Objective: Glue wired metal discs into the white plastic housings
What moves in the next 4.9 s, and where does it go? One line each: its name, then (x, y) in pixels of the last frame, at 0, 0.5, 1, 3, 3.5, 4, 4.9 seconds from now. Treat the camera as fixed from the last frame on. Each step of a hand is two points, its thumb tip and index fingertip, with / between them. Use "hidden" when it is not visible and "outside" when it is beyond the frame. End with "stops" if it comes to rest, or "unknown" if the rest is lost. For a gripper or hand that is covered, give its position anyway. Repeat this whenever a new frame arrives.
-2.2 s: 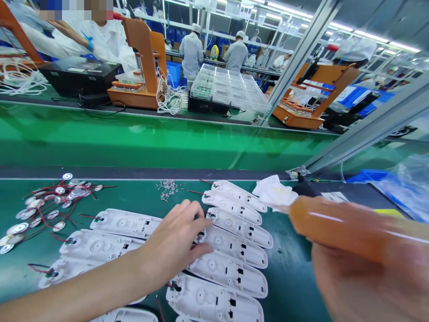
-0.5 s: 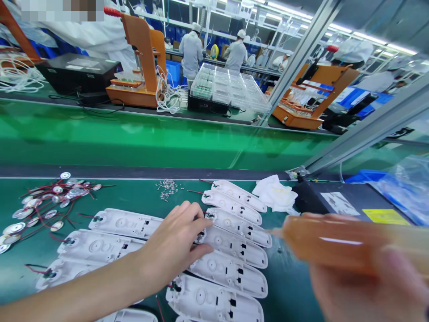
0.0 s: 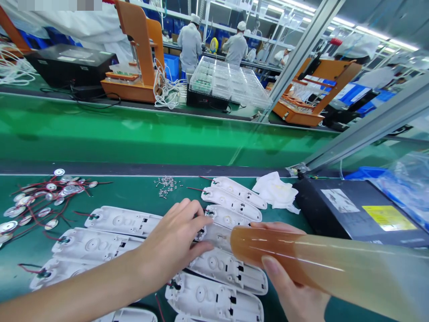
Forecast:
translucent tube of amber glue: (332, 266) (330, 262) (329, 257) (386, 281) (345, 291) (328, 283) (329, 286)
left hand: (207, 242)/(215, 223) (206, 242)/(215, 223) (205, 242)/(214, 223) (185, 305)/(205, 264) (200, 267)/(209, 254) (202, 266)/(206, 268) (205, 265)/(206, 269)
right hand: (266, 245)/(273, 225) (260, 240)/(268, 223) (262, 242)/(270, 227) (382, 264)/(331, 241) (277, 272)/(277, 244) (263, 266)/(269, 242) (263, 269)/(264, 249)

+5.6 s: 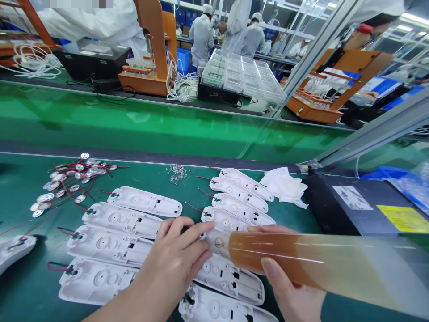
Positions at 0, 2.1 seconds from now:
left hand: (212, 243)/(214, 246) (194, 264)/(205, 251)

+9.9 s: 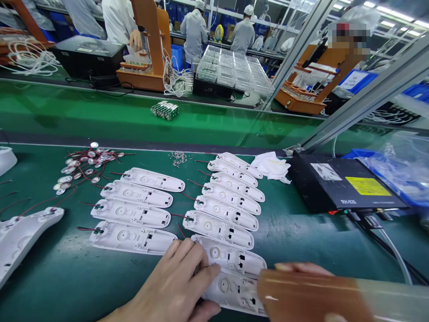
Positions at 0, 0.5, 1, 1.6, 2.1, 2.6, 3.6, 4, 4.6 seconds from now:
translucent tube of amber glue: hidden hidden (232, 153) (194, 158) (192, 158) (196, 159) (197, 154) (204, 156) (203, 154)
left hand: (213, 289)/(221, 270) (205, 283)/(210, 243) (125, 189)/(137, 174) (141, 186)/(148, 175) (142, 186)/(147, 177) (142, 187)/(147, 177) (142, 187)/(147, 177) (141, 186)/(146, 178) (139, 186)/(143, 170)

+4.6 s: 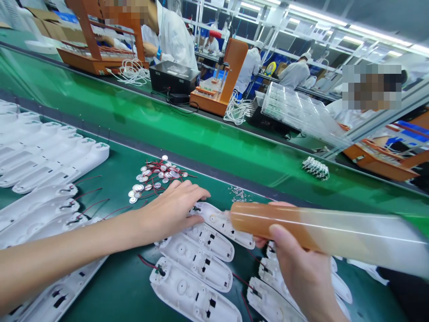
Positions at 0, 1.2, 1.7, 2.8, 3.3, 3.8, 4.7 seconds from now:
translucent tube of amber glue: (322, 231) (287, 234) (286, 235) (284, 229) (290, 233) (296, 259) (278, 261)
left hand: (199, 215)/(207, 199) (181, 226)/(190, 217) (181, 225)/(190, 217) (181, 227)/(190, 216) (179, 225)/(190, 215) (167, 247)/(179, 234) (170, 249)/(177, 236)
right hand: (272, 218)/(273, 204) (225, 228)/(234, 210) (225, 231)/(238, 213) (226, 226)/(236, 210) (239, 225)/(244, 210) (245, 256)/(254, 230) (219, 261)/(229, 234)

